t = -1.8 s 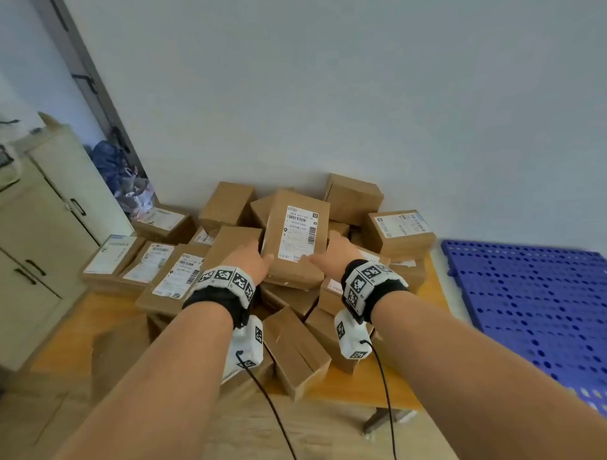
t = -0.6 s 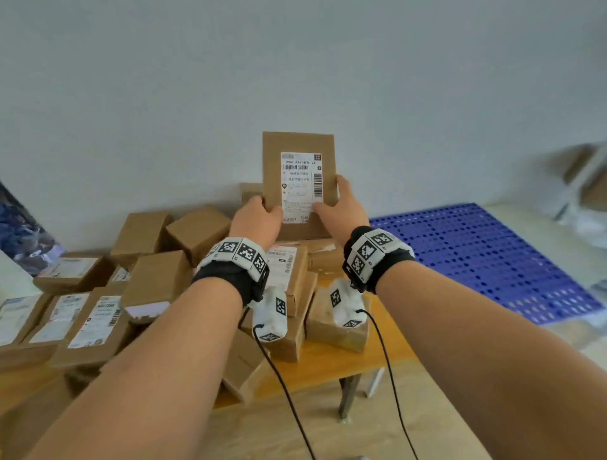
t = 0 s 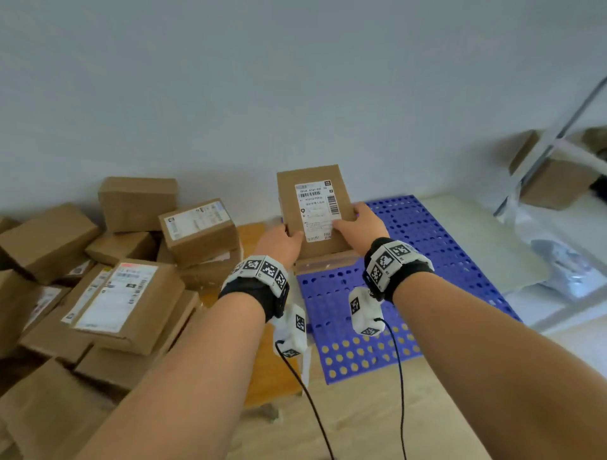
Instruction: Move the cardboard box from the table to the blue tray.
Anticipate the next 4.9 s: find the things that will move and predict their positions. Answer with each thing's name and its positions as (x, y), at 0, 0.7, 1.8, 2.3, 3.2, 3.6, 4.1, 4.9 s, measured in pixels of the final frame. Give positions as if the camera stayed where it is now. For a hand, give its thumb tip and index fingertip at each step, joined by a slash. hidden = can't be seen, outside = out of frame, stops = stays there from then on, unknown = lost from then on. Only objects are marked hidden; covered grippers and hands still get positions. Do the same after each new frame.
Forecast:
cardboard box with white barcode label: (317, 212) (331, 235) (334, 230) stops
small cardboard box with wide white label: (199, 230) (199, 230) (199, 230) (200, 226) (250, 211) (261, 202) (262, 211) (231, 227)
cardboard box with yellow-cornered label: (209, 268) (209, 268) (209, 268) (209, 268) (209, 268) (209, 268) (209, 268) (208, 256)
left hand: (300, 228)/(297, 233) (317, 246)/(309, 246) (244, 234)/(236, 228) (174, 234)/(168, 228) (210, 213)/(212, 195) (222, 204)/(225, 187) (232, 211)/(232, 207) (191, 258)/(166, 251)
right hand: (337, 219)/(347, 210) (347, 239)/(355, 223) (305, 231)/(308, 216) (235, 222)/(246, 209) (260, 217)/(274, 212) (279, 215)/(285, 209) (276, 218)/(285, 214) (241, 238)/(243, 235)

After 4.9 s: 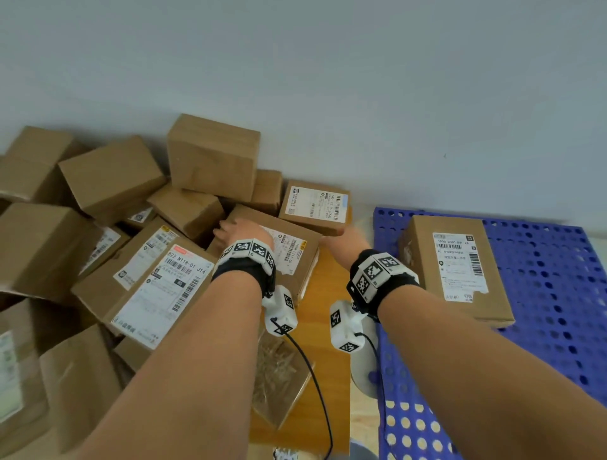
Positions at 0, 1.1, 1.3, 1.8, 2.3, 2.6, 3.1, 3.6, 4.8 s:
cardboard box with yellow-cornered label: (278, 249) (329, 283) (329, 284) (341, 280) (432, 225) (561, 237) (606, 271) (536, 282) (529, 277)
left hand: (258, 242)/(232, 223) (308, 272)/(296, 249) (310, 273)/(292, 250) (317, 258)/(301, 242) (394, 200)/(376, 207) (512, 231)/(493, 225) (553, 262)/(541, 263) (498, 286)/(483, 263) (409, 311)/(392, 282)
right hand: (324, 238)/(327, 230) (363, 278)/(387, 275) (364, 291)/(376, 296) (348, 283)/(359, 288) (461, 230)/(468, 236) (594, 246)/(590, 242) outside (548, 284)/(557, 281) (480, 291)/(479, 259)

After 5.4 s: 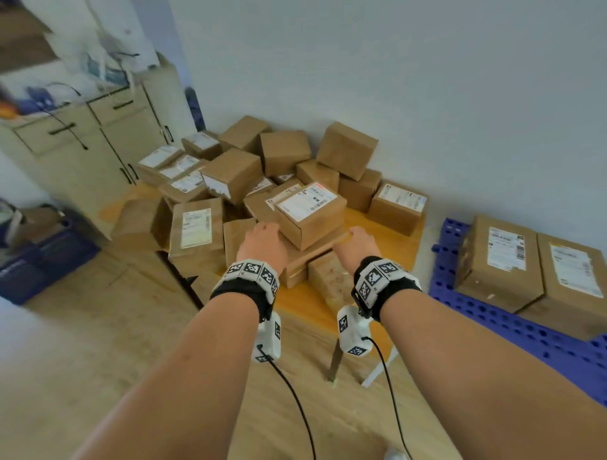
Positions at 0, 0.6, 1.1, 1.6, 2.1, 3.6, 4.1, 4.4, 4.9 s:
small cardboard box with red-marked label: (309, 212) (311, 210) (356, 199) (375, 226) (405, 245) stops
cardboard box with yellow-cornered label: (308, 254) (308, 254) (308, 254) (308, 254) (308, 254) (309, 241) (325, 218) (366, 188) (535, 205)
left hand: (277, 238)/(275, 221) (286, 204)/(279, 195) (332, 192)/(334, 192) (349, 223)/(353, 217) (294, 225)/(297, 224) (284, 241)/(279, 231) (294, 216)/(295, 199) (323, 185)/(326, 171) (499, 197)/(497, 185)
right hand: (337, 240)/(346, 234) (322, 206)/(334, 212) (364, 196)/(374, 207) (386, 232)/(391, 232) (365, 229)/(369, 228) (315, 254)/(317, 268) (316, 234)/(321, 245) (351, 209)/(367, 215) (536, 227)/(564, 243)

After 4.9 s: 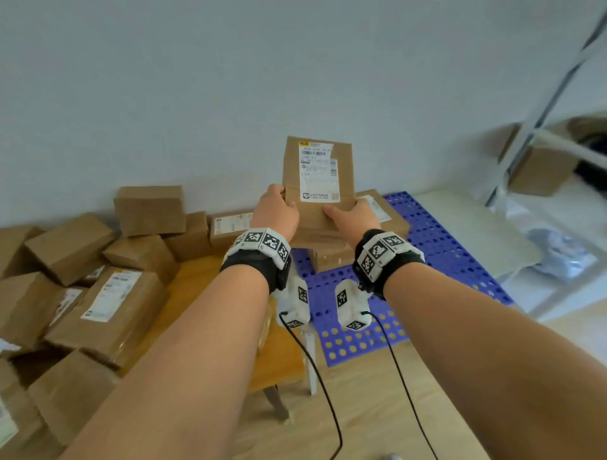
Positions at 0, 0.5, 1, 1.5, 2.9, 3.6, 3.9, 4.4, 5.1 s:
cardboard box with yellow-cornered label: (319, 185) (439, 175) (429, 185) (411, 202) (410, 208) stops
cardboard box with yellow-cornered label: (107, 309) (107, 309) (107, 309) (107, 309) (107, 309) (107, 309) (107, 309) (115, 308) (138, 307)
left hand: (290, 196)/(284, 187) (413, 187)/(405, 180) (413, 197)/(404, 196) (405, 209)/(391, 207) (361, 221)/(346, 209) (175, 366)/(155, 344) (118, 394)/(101, 375) (79, 349)/(68, 339) (82, 316)/(80, 309)
right hand: (325, 204)/(348, 204) (451, 190)/(459, 189) (444, 188)/(449, 189) (426, 203)/(429, 205) (390, 212)/(380, 193) (238, 321)/(231, 295) (181, 334)/(178, 304) (127, 323)/(139, 302) (128, 302)/(154, 301)

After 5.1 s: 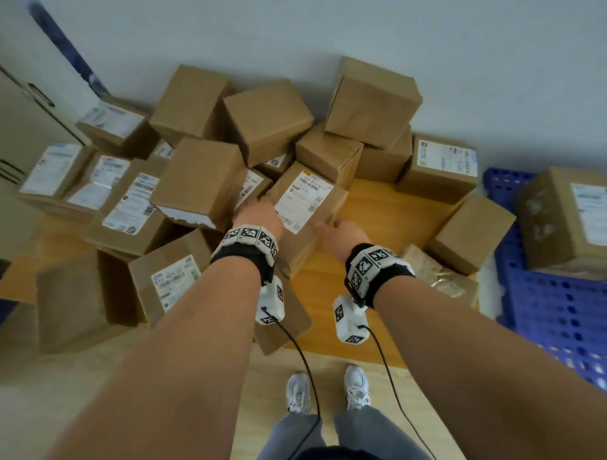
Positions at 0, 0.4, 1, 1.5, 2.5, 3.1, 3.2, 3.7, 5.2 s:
cardboard box with yellow-cornered label: (299, 213) (320, 222) (338, 222) (364, 199) outside (604, 318) (604, 316) outside hidden
left hand: (270, 217)/(264, 203) (290, 213)/(285, 208) (316, 216)/(312, 220) (346, 199)/(336, 195) outside outside/(592, 323) outside/(592, 321) outside/(591, 313) (160, 384)/(167, 352)
right hand: (319, 221)/(335, 225) (340, 224)/(354, 220) (358, 215)/(365, 227) (402, 193)/(403, 207) outside outside outside outside (245, 344)/(254, 304)

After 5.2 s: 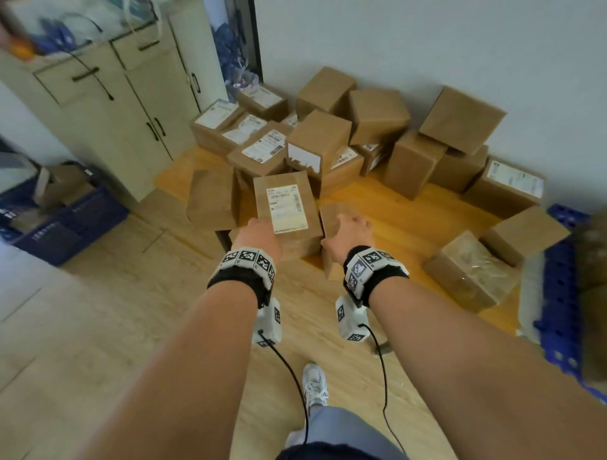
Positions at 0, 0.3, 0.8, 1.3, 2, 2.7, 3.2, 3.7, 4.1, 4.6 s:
small plain cardboard box: (337, 228) (340, 221) (360, 200) (361, 216) stops
cardboard box with yellowish label: (287, 212) (287, 212) (287, 211) (292, 225) (371, 315) outside outside outside outside outside
left hand: (267, 242)/(271, 231) (271, 219)/(269, 212) (270, 219)/(261, 203) (275, 237)/(266, 223) (354, 323)/(348, 299) outside outside outside outside outside
right hand: (327, 240)/(338, 221) (341, 224)/(345, 197) (330, 197)/(333, 182) (312, 235)/(321, 238) (381, 324)/(411, 339) outside outside outside outside outside

